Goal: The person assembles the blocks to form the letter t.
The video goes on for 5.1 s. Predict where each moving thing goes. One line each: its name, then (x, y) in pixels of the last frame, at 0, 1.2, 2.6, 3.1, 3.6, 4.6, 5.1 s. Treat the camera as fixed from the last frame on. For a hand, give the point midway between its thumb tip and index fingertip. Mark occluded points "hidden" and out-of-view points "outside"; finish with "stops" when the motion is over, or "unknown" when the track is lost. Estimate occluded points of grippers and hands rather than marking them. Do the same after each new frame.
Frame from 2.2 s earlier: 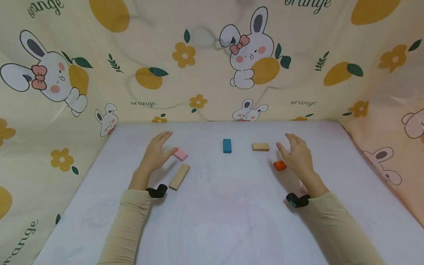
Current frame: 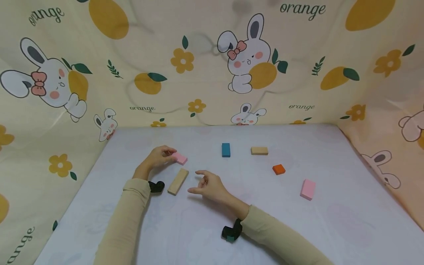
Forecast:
long wooden block: (178, 181) (178, 181) (188, 187) (194, 186) (200, 189) (214, 190) (219, 189)
right hand: (198, 181) (186, 180) (195, 186) (201, 186) (208, 188) (222, 189) (227, 188)

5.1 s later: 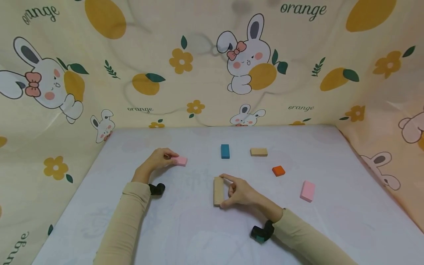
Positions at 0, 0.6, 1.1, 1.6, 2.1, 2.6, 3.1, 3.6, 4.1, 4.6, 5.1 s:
long wooden block: (219, 191) (226, 187) stops
pink block: (179, 160) (179, 161) (178, 160) (179, 160) (178, 161) (180, 160) (182, 161) (186, 161) (190, 162) (193, 162) (197, 163)
left hand: (183, 159) (183, 159) (183, 159) (183, 160) (183, 161) (184, 161) (186, 162) (190, 162) (194, 162) (197, 162) (202, 163)
right hand: (227, 190) (234, 186) stops

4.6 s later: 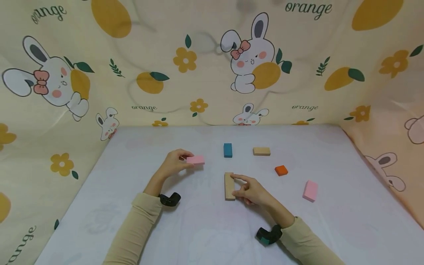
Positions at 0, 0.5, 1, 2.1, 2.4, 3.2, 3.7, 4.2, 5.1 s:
pink block: (195, 160) (200, 161) (206, 163) (213, 165) (216, 166) (220, 167) stops
left hand: (199, 161) (205, 162) (210, 164) (218, 166) (221, 166) stops

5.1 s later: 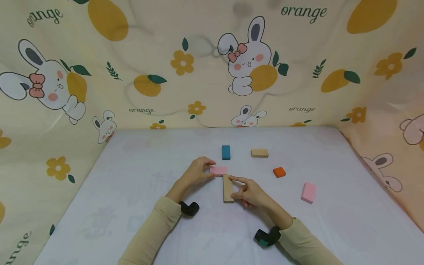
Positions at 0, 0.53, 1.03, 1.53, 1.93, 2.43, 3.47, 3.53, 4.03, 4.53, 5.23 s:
left hand: (222, 170) (223, 173) (227, 179) (231, 185) (235, 187) (234, 188) unknown
right hand: (236, 187) (236, 185) (240, 183) (244, 182) (249, 178) (254, 172) (264, 159) (265, 158) (264, 153) (267, 152) (269, 152)

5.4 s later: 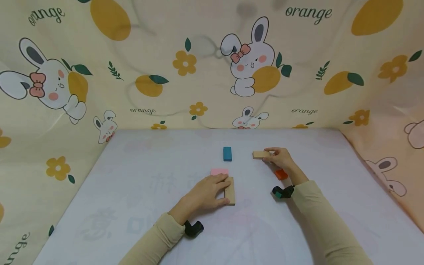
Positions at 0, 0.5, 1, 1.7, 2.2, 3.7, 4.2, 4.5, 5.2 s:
short wooden block: (262, 155) (262, 154) (262, 156) (260, 156) (258, 156) (253, 163) (253, 165) (250, 167) (244, 170)
right hand: (270, 154) (270, 155) (271, 155) (268, 156) (267, 157) (262, 164) (261, 166) (258, 167) (252, 170)

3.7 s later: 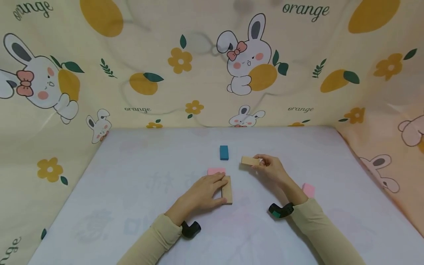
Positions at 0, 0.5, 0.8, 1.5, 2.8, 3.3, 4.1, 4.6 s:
short wooden block: (250, 162) (250, 164) (247, 166) (241, 169) (235, 170) stops
right hand: (259, 163) (258, 165) (255, 166) (249, 169) (243, 170) stops

